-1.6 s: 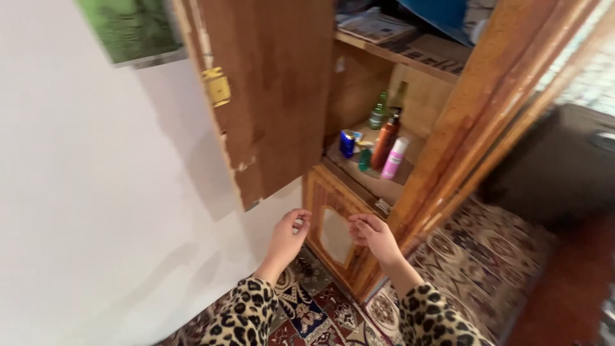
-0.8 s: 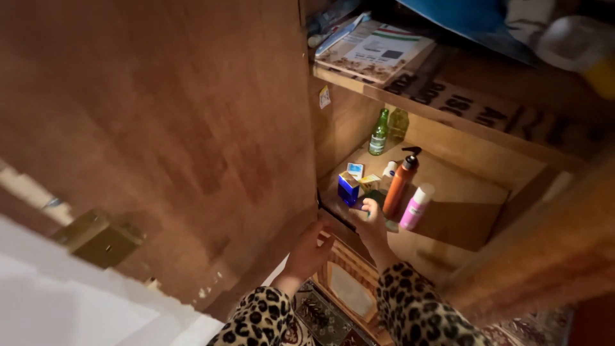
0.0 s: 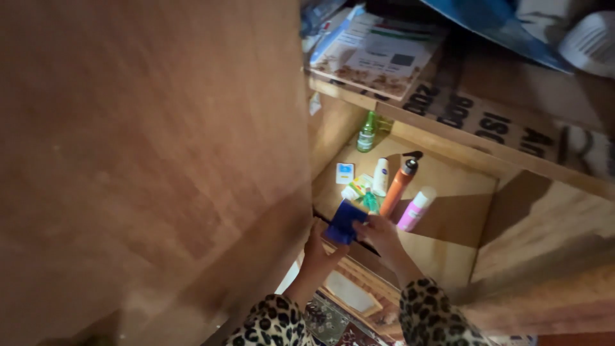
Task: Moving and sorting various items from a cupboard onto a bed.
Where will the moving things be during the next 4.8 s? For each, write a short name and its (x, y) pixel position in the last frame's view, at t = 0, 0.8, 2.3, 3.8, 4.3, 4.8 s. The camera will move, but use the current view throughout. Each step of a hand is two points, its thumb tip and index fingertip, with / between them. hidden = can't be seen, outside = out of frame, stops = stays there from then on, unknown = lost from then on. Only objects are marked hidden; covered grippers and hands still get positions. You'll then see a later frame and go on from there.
dark blue box with gold top: (345, 222) (340, 242) (376, 301) outside outside outside
small teal spray bottle: (369, 201) (363, 212) (351, 278) outside outside outside
pink spray can with white cap: (414, 211) (414, 211) (428, 330) hidden outside outside
left hand: (344, 244)/(323, 216) (341, 237)/(345, 235) (378, 314)/(372, 295) outside outside outside
right hand: (354, 222)/(359, 231) (365, 227)/(369, 231) (414, 337)/(427, 319) unknown

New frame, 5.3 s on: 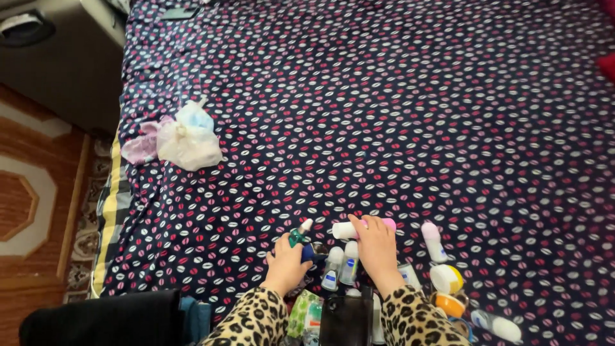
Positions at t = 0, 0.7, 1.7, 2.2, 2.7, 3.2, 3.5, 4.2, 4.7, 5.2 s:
dark blue box with gold top: (310, 253) (333, 278) (333, 278) hidden hidden hidden hidden hidden hidden hidden
small teal spray bottle: (298, 235) (311, 262) (311, 262) hidden hidden hidden hidden hidden hidden hidden
left hand: (311, 262)/(301, 259) (274, 260)/(270, 248) outside outside unknown
right hand: (363, 236)/(351, 217) (333, 246)/(326, 226) outside outside outside outside outside outside outside outside

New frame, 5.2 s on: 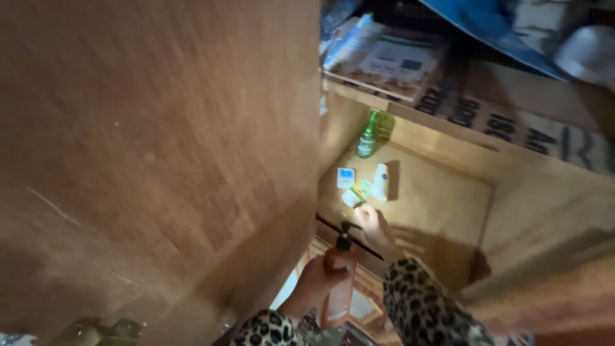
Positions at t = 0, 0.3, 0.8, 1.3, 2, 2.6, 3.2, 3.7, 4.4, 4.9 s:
orange pump bottle: (337, 284) (326, 271) (354, 270) (337, 261) (343, 263) (348, 282) (327, 253) (334, 245) (349, 274) outside
green and white tube: (357, 193) (357, 190) (364, 224) (342, 237) (346, 233) hidden hidden hidden hidden hidden
white Nivea bottle: (381, 182) (381, 182) (381, 182) (381, 182) (378, 214) (363, 244) hidden hidden hidden outside
small blue and white packet: (346, 178) (346, 178) (346, 178) (346, 178) (346, 178) (346, 178) (338, 174) (359, 193) (376, 230) outside
left hand: (347, 272)/(348, 263) (332, 266)/(335, 249) (357, 281)/(340, 224) (342, 270)/(340, 251) (349, 269)/(344, 256) (354, 274)/(358, 256) (336, 246)/(332, 234) (341, 238)/(338, 225) (357, 261)/(356, 246) outside
right hand: (355, 216)/(361, 202) (346, 214)/(341, 192) (381, 224)/(378, 216) (363, 201)/(373, 188) (379, 228)/(388, 222) (358, 263)/(346, 260) (324, 193)/(334, 172) (345, 211)/(352, 201) (376, 237)/(378, 216) outside

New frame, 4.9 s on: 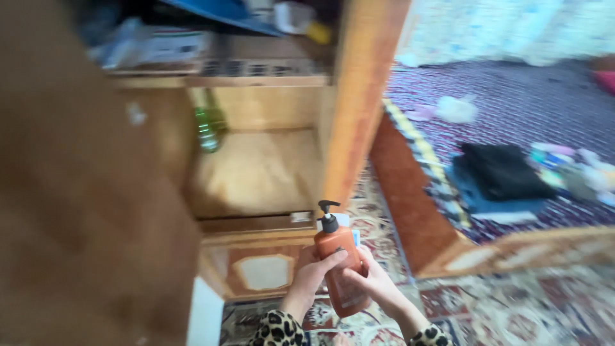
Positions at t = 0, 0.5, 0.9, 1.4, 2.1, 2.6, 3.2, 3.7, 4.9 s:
orange pump bottle: (342, 267) (511, 279) outside outside outside outside outside outside outside
green and white tube: hidden hidden hidden hidden outside (602, 153) (590, 158) stops
white Nivea bottle: (339, 221) (523, 234) hidden hidden outside outside (607, 156) hidden hidden
small blue and white packet: (356, 237) (538, 261) outside outside outside outside outside outside hidden
left hand: (345, 253)/(344, 247) (519, 264)/(512, 262) outside outside outside outside/(611, 153) (605, 156)/(594, 157) (564, 149)/(564, 146) (546, 302)/(538, 292)
right hand: (344, 271)/(338, 250) (501, 281)/(505, 266) outside outside outside outside outside (610, 140)/(611, 124) (496, 231)/(490, 237)

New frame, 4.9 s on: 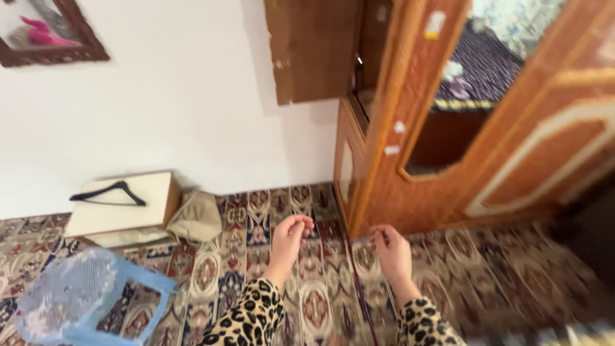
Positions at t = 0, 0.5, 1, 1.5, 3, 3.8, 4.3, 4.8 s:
green glass bottle: hidden hidden (411, 60) (411, 60) (348, 102) outside outside outside
left hand: (302, 224)/(311, 222) (300, 112)/(308, 117) (331, 78)/(335, 84) (372, 91)/(377, 86) (335, 109)/(341, 107) outside outside outside
right hand: (378, 234)/(372, 231) (334, 126)/(329, 130) (345, 104)/(340, 107) (404, 104)/(406, 107) (350, 97)/(365, 93) outside outside outside

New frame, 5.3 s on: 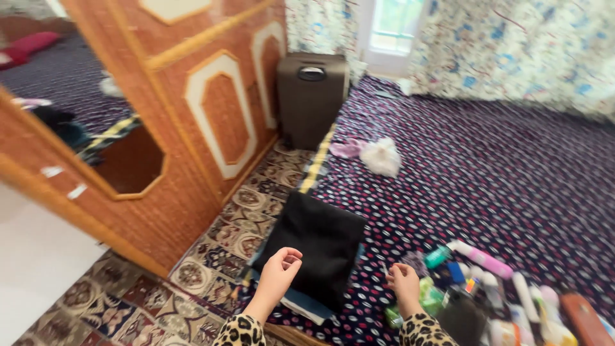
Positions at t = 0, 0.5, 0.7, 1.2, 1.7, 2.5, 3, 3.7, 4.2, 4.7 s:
left hand: (299, 262)/(301, 260) (101, 305)/(105, 303) outside outside outside outside outside outside outside outside
right hand: (395, 266)/(394, 265) (210, 235)/(204, 238) (107, 243)/(96, 247) outside outside outside outside/(24, 29) outside outside outside

